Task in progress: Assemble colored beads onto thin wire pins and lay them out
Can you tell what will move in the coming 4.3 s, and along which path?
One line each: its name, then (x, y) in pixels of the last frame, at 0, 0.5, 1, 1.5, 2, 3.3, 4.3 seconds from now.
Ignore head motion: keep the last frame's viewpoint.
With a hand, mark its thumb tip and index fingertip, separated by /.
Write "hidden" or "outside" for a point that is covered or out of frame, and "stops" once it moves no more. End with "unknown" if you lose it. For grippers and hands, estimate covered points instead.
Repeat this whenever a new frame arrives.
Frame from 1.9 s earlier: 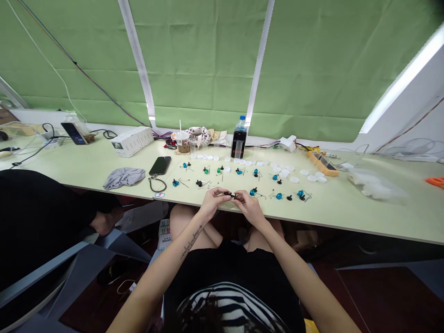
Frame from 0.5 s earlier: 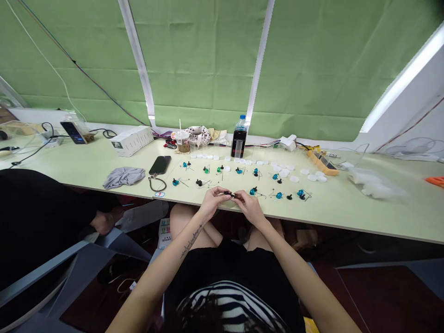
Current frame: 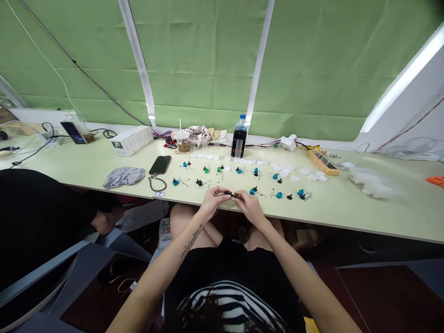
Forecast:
left hand: (230, 198)/(228, 192) (230, 198)/(229, 192) (231, 198)/(229, 193) (230, 198)/(228, 192) (231, 198)/(228, 193) (227, 190)/(229, 190) (215, 184)/(225, 188)

